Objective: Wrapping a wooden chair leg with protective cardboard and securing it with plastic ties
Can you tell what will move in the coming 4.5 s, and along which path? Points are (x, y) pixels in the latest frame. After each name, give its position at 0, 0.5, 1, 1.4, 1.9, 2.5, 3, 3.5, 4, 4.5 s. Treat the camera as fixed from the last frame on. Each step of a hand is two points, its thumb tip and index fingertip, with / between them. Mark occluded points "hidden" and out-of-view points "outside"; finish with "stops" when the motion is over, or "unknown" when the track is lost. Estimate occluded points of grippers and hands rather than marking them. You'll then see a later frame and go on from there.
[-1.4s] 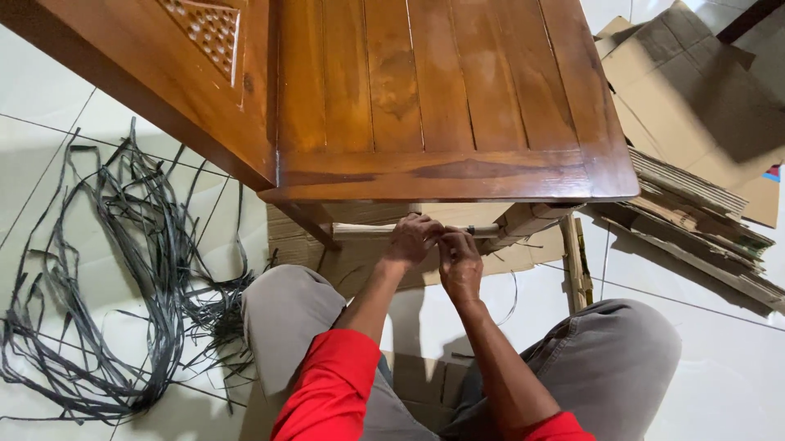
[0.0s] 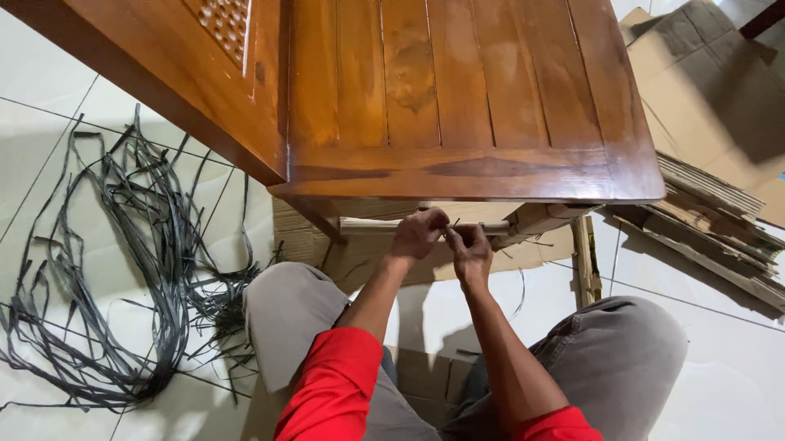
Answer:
left hand: (442, 230)/(445, 223) (444, 229)/(445, 222) (443, 223)/(444, 216) (444, 229)/(449, 226) (443, 223)/(445, 221) (434, 213)/(434, 215) (428, 205)/(425, 213) (441, 219)/(440, 219) (440, 215)/(441, 216) (438, 226)/(443, 219)
right hand: (448, 229)/(453, 229) (449, 233)/(447, 227) (446, 232)/(447, 230) (451, 230)/(449, 228) (447, 228)/(451, 226) (443, 241)/(442, 234) (440, 244)/(439, 239) (444, 227)/(445, 221) (437, 229)/(439, 225) (442, 227)/(442, 227)

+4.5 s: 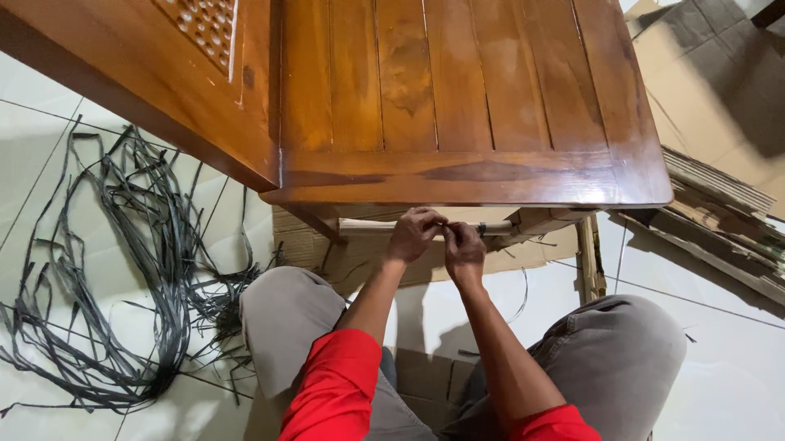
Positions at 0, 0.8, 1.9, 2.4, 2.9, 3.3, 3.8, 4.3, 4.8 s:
short black plastic tie: (444, 225) (443, 223) (442, 219) (441, 223) (441, 224) (443, 225) (441, 225) (443, 227) (459, 278)
right hand: (445, 228)/(445, 229) (448, 226)/(455, 226) (448, 232)/(447, 230) (447, 233)/(445, 228) (447, 232)/(446, 227) (446, 230)/(447, 226) (444, 240)/(444, 238) (443, 244)/(442, 247) (466, 245)/(469, 241)

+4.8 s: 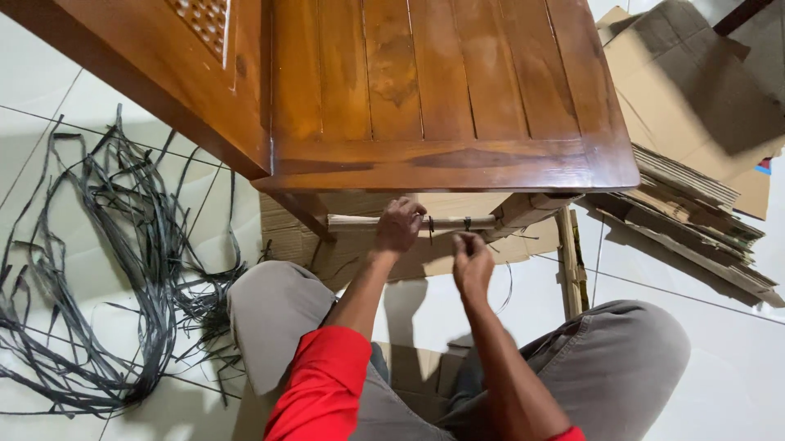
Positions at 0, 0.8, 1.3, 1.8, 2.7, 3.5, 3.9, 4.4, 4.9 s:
varnished wooden chair: (379, 98) (379, 98) (383, 100) (387, 74) (370, 55) (398, 71) stops
thin black plastic tie: (510, 283) (510, 283) (510, 283) (510, 283) (510, 283) (458, 270) (442, 263) (444, 255) (448, 262)
left hand: (421, 217)/(423, 215) (266, 215)/(267, 215) (268, 191)/(269, 182) (292, 195)/(280, 204) (273, 181)/(263, 191) (302, 202)/(303, 200) (356, 228)/(335, 217) (429, 261)/(442, 250) (425, 245)/(431, 239)
right hand: (455, 240)/(457, 237) (562, 209)/(602, 189) (573, 203)/(595, 178) (575, 159)/(602, 130) (487, 248)/(496, 238) (437, 301)/(452, 284) (434, 287)/(437, 282) (426, 295)/(434, 282) (433, 297)/(438, 281)

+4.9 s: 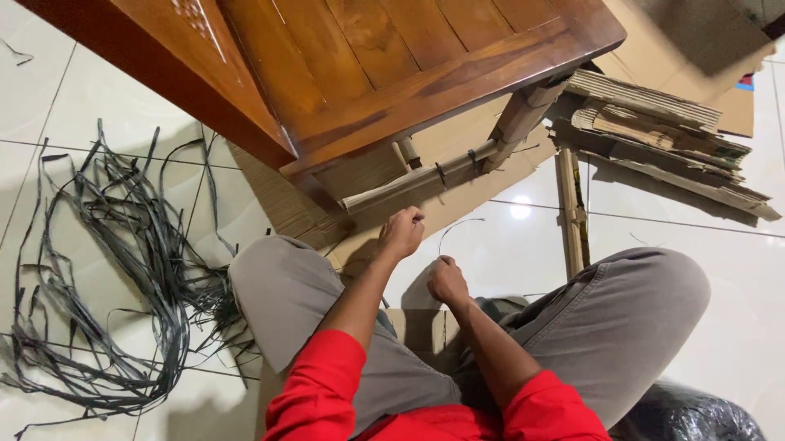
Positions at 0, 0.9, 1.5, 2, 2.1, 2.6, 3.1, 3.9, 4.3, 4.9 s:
thin black plastic tie: (443, 239) (402, 234) (386, 242) (387, 242) (386, 245) (384, 250) (386, 237) (396, 214) (348, 169) (337, 151)
left hand: (418, 225)/(423, 219) (414, 239)/(412, 234) (398, 215)/(400, 212) (390, 207)/(391, 210) (388, 206)/(390, 209) (415, 224)/(413, 222) (404, 218)/(404, 219) (390, 205)/(387, 182) (390, 201)/(393, 188) (376, 204)/(373, 203)
right hand: (433, 277)/(436, 261) (430, 252)/(431, 237) (411, 241)/(409, 237) (426, 247)/(426, 248) (427, 250)/(428, 249) (420, 227)/(417, 226) (420, 235)/(418, 240) (435, 235)/(436, 246) (415, 213)/(417, 219) (404, 203)/(404, 201)

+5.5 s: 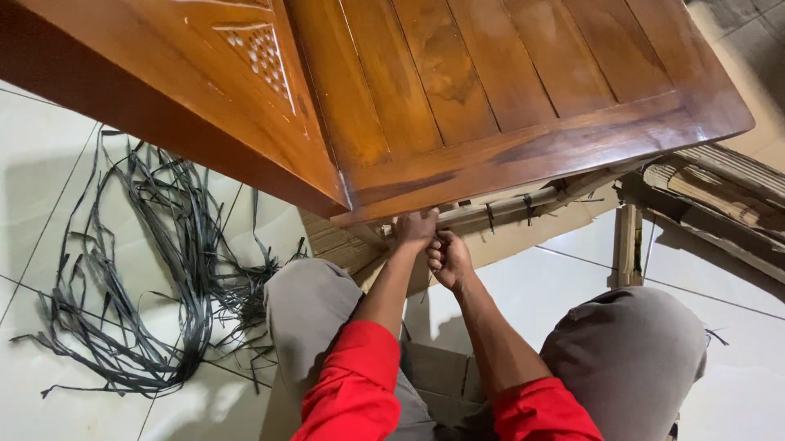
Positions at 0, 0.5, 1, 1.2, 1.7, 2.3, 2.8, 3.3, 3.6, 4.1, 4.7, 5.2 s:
thin black plastic tie: (435, 235) (435, 229) (437, 229) (436, 228) (434, 231) (435, 211) (438, 209) (436, 214) (436, 214) (441, 217) (437, 224) (431, 229)
left hand: (434, 214)/(428, 213) (432, 211)/(428, 217) (430, 207)/(428, 209) (433, 207)/(432, 208) (433, 204)/(434, 205) (433, 208)/(434, 207) (438, 215)/(440, 215) (425, 222)/(426, 230) (437, 221)/(436, 218) (433, 215)/(435, 215) (436, 210)/(432, 215) (431, 210)/(421, 218)
right hand: (439, 232)/(446, 239) (442, 236)/(437, 235) (440, 239)/(442, 237) (439, 237)/(441, 238) (435, 242)/(438, 242) (445, 194)/(446, 197) (439, 198)/(437, 195) (437, 209)/(434, 197) (440, 195)/(442, 188) (475, 215)/(457, 220) (437, 229)/(437, 225) (433, 238)/(430, 237)

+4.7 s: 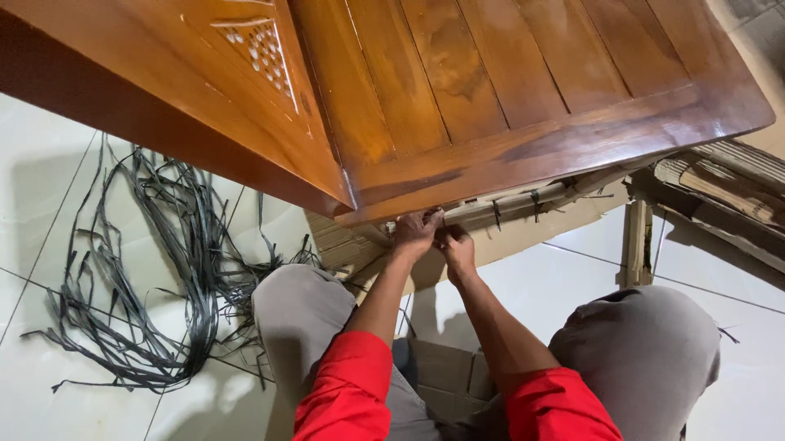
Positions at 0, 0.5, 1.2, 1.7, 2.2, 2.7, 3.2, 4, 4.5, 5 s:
right hand: (439, 232)/(440, 228) (435, 242)/(432, 240) (443, 241)/(450, 247) (444, 246)/(446, 250) (438, 235)/(433, 233) (441, 227)/(443, 227) (443, 225)/(455, 221) (443, 225)/(443, 225) stops

